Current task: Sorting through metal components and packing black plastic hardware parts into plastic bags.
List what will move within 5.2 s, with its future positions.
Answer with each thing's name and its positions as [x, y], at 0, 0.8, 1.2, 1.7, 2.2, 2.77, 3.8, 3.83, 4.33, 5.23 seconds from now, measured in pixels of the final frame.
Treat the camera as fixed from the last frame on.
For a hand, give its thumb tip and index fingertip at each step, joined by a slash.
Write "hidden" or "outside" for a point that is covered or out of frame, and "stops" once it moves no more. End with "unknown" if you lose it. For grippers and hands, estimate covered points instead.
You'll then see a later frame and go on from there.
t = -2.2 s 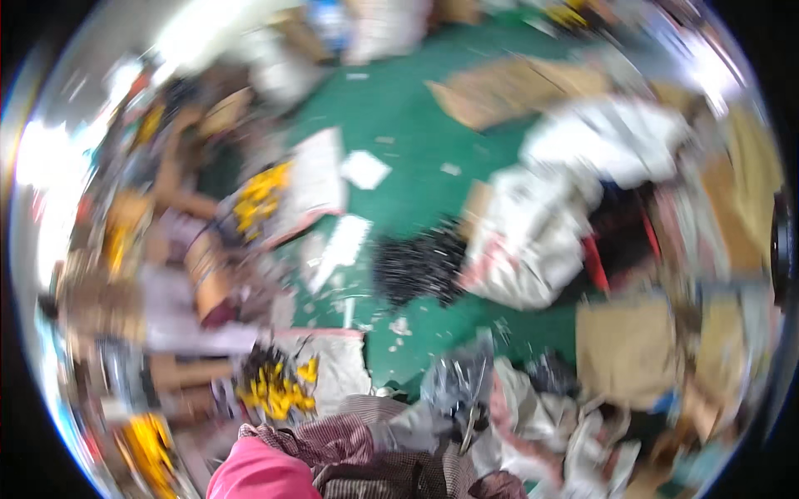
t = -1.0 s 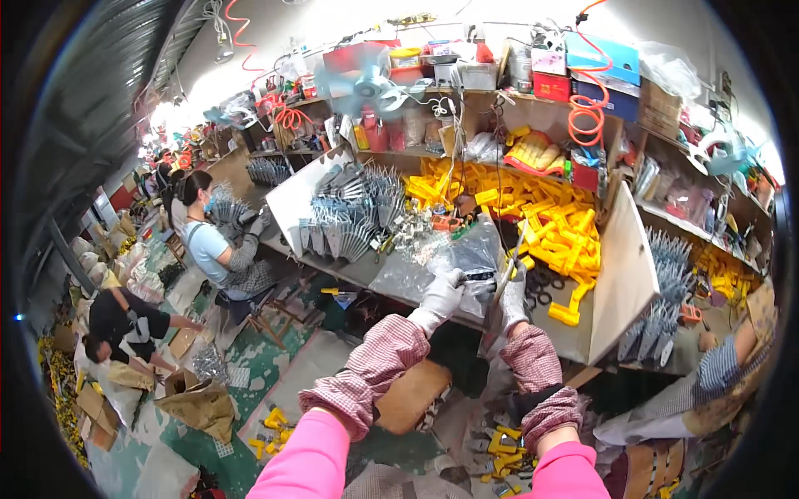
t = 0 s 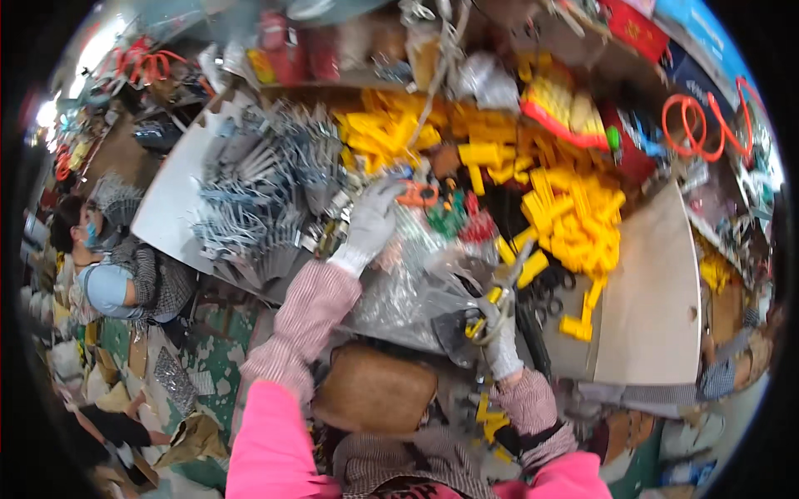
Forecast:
yellow-handled scissors: [497, 299] [476, 273] [457, 273] [452, 262] [425, 273] [423, 282] [425, 286] [429, 285] [505, 279] [565, 306]
clear plastic parts bag: [452, 306] [446, 314] [442, 313] [436, 308] [435, 314] [444, 315] [444, 316] [446, 315] [427, 302] [440, 303]
left hand: [389, 214]/[398, 187] [422, 291]/[433, 270] [413, 282]/[416, 266] [417, 254]/[412, 254] [369, 310]/[368, 309] [426, 297]/[429, 300] [425, 312]/[423, 310] [426, 311]/[424, 309] [387, 325]/[386, 324] [404, 301]/[395, 266]
right hand: [481, 300]/[491, 287] [489, 303]/[469, 264] [481, 301]/[467, 275] [467, 295]/[451, 265] [443, 286]/[435, 271] [437, 298]/[431, 280] [433, 303]/[432, 287] [434, 302]/[433, 287] [499, 294]/[492, 273] [478, 270]/[467, 261]

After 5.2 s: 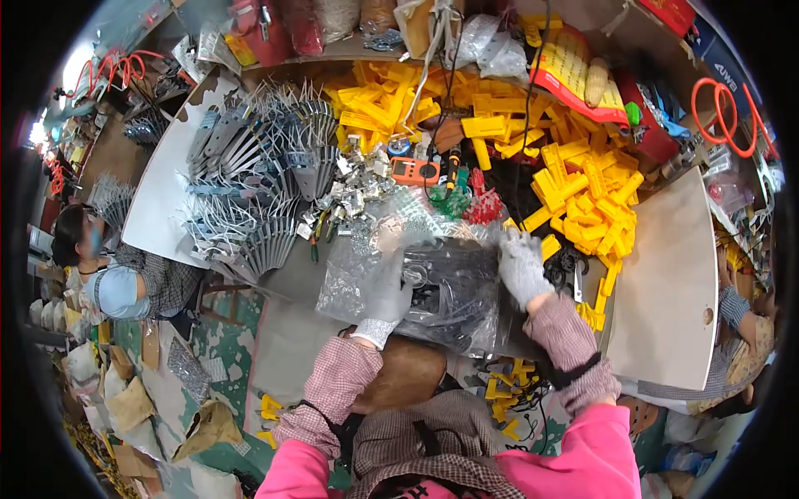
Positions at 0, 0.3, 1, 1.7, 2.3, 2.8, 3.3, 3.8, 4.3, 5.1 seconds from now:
clear plastic parts bag: [447, 293] [444, 293] [438, 297] [421, 289] [412, 268] [412, 268] [412, 268] [412, 268] [412, 268] [432, 291]
handful of black plastic parts: hidden hidden hidden hidden [401, 240] [367, 221] [337, 138] [344, 127] [345, 134] [346, 146]
handful of black plastic parts: hidden hidden hidden [416, 250] [433, 237] [449, 197] [394, 139] [415, 114] [391, 123] [354, 159]
left hand: [411, 288]/[401, 251] [420, 285]/[417, 239] [429, 292]/[426, 243] [419, 266]/[415, 238] [415, 257]/[418, 244] [374, 232]/[387, 225] [334, 156]/[349, 146] [335, 139]/[346, 136] [360, 136]/[352, 133] [424, 287]/[417, 262]
right hand: [489, 256]/[478, 246] [451, 264]/[445, 252] [453, 281]/[435, 242] [441, 268]/[425, 235] [443, 252]/[436, 234] [462, 193]/[445, 192] [426, 138]/[403, 139] [443, 114]/[410, 120] [382, 131]/[386, 130] [428, 259]/[414, 235]

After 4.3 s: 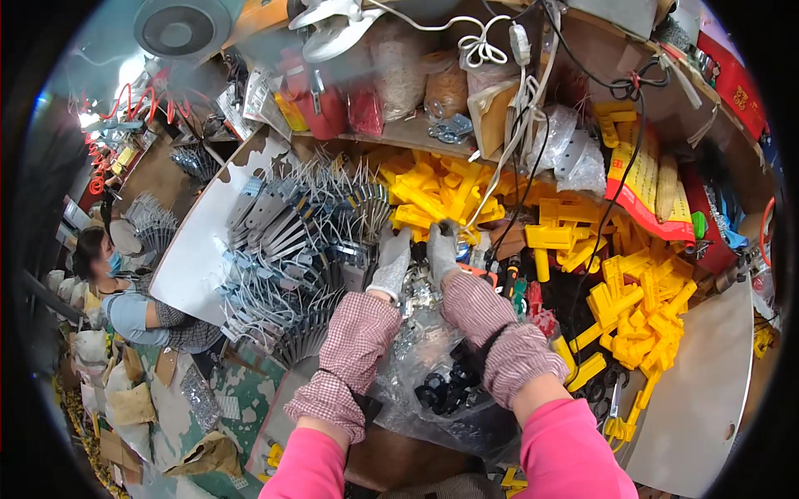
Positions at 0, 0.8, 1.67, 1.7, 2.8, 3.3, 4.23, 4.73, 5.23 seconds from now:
clear plastic parts bag: [449, 402] [467, 416] [459, 410] stops
handful of black plastic parts: [394, 248] [396, 271] [396, 271] [396, 271] hidden hidden hidden hidden hidden
handful of black plastic parts: [447, 231] [403, 288] [403, 288] [403, 288] hidden hidden hidden hidden hidden
handful of black plastic parts: hidden hidden [431, 336] [444, 318] [396, 256] [396, 256] hidden hidden hidden
handful of black plastic parts: hidden hidden [481, 313] [490, 299] [418, 270] [418, 270] hidden hidden hidden
handful of black plastic parts: hidden hidden hidden hidden [435, 370] [433, 366] [409, 233] hidden hidden
handful of black plastic parts: hidden hidden hidden hidden [458, 357] [492, 345] [477, 252] [456, 240] [446, 243]
left hand: [408, 227]/[399, 220] [458, 398]/[454, 371] [428, 327]/[437, 324] [422, 312]/[429, 310] [430, 377]/[432, 356] [442, 373]/[447, 349] [406, 209]/[404, 210] [425, 224]/[423, 214] [391, 220]/[403, 213]
right hand: [432, 223]/[436, 220] [465, 367]/[454, 340] [492, 303]/[481, 296] [481, 294]/[473, 286] [451, 372]/[450, 345] [486, 355]/[481, 335] [481, 247]/[475, 232] [434, 242]/[442, 230] [460, 221]/[447, 221]

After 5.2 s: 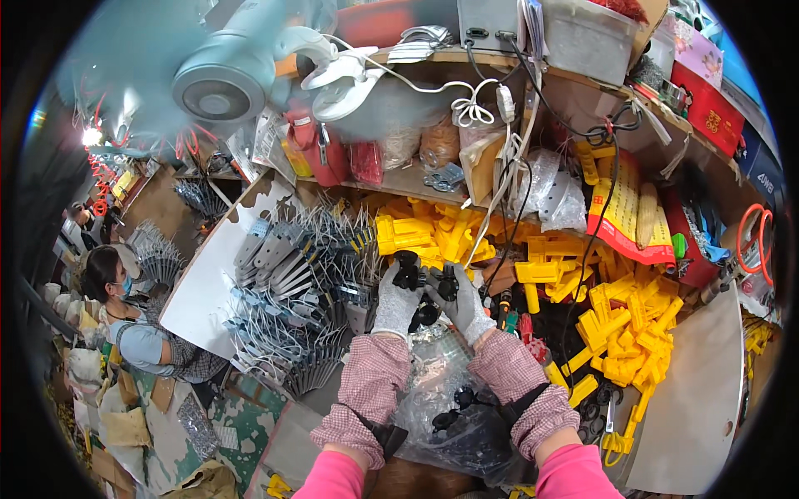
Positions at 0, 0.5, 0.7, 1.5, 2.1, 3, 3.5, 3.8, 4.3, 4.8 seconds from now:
clear plastic parts bag: [462, 427] [462, 427] [462, 427] [469, 433] [470, 435] [470, 438] [466, 423] [463, 429] [475, 431] [447, 436]
handful of black plastic parts: [446, 284] [435, 281] [421, 287] [421, 287] [421, 287] hidden hidden hidden hidden hidden
handful of black plastic parts: hidden hidden hidden hidden hidden [470, 379] [445, 299] [425, 305] hidden hidden
left hand: [396, 265]/[406, 258] [394, 270]/[401, 264] [397, 253]/[402, 249] [447, 427]/[448, 416] [445, 426]/[445, 421] [455, 426]/[454, 400] [463, 448]/[440, 404] [455, 445]/[432, 407] [437, 436]/[432, 414] [401, 397]/[414, 397]
right hand: [458, 265]/[446, 265] [463, 258]/[434, 258] [449, 259]/[435, 259] [464, 387]/[467, 374] [460, 397]/[469, 387] [455, 396]/[454, 385] [439, 317]/[438, 310] [445, 428]/[429, 408] [450, 405]/[436, 396] [442, 414]/[431, 392]

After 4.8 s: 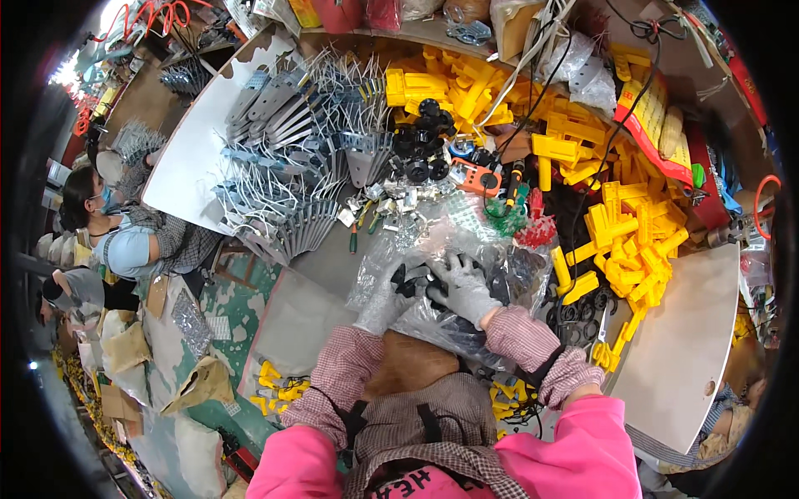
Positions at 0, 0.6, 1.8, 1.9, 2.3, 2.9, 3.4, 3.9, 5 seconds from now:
handful of black plastic parts: [439, 279] [438, 272] [457, 144] [438, 129] [435, 128] [454, 133] [450, 131] [430, 124] hidden
handful of black plastic parts: [404, 282] hidden [423, 267] [392, 234] [381, 195] [402, 104] [399, 111] [395, 118] hidden
left hand: [404, 260]/[418, 261] [432, 289]/[423, 256] [430, 264]/[431, 254] [387, 222]/[399, 221] [396, 193]/[400, 184] [403, 109]/[395, 104] [415, 116]/[398, 103] [439, 299]/[442, 286] [407, 215]/[400, 189]
right hand: [443, 285]/[434, 259] [445, 277]/[432, 255] [469, 128]/[450, 123] [454, 115]/[437, 113] [461, 115]/[446, 109] [475, 118]/[460, 115] [464, 116]/[454, 112] [436, 138]/[432, 113] [518, 259]/[518, 242]

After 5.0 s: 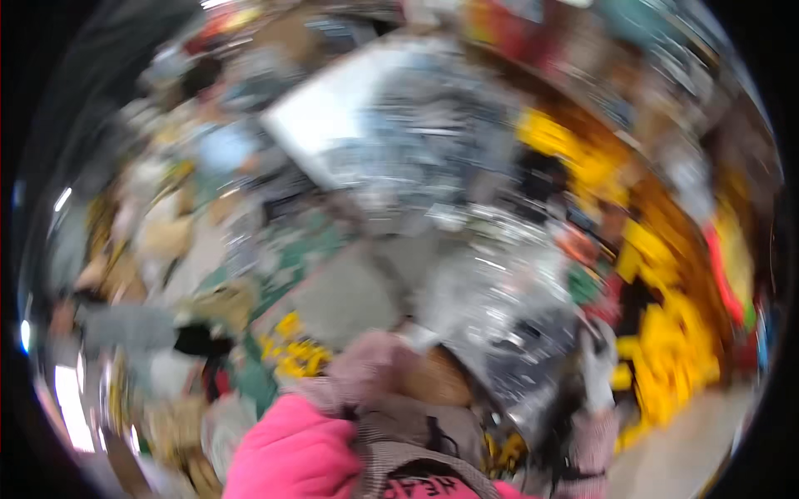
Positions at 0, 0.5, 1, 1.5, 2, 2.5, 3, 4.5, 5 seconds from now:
yellow-handled scissors: [601, 442] [601, 442] [601, 442] [601, 442] [601, 442] [601, 442] [601, 442] [592, 454] [733, 208]
clear plastic parts bag: [518, 343] [517, 381] outside outside hidden hidden hidden hidden hidden
left hand: [513, 245]/[517, 220] [503, 351]/[510, 350] outside outside [473, 441]/[473, 434] [521, 411]/[526, 398] [481, 373]/[486, 366] [451, 344]/[455, 307] [453, 347]/[454, 311]
right hand: [576, 329]/[583, 314] [597, 321]/[600, 307] outside outside unknown

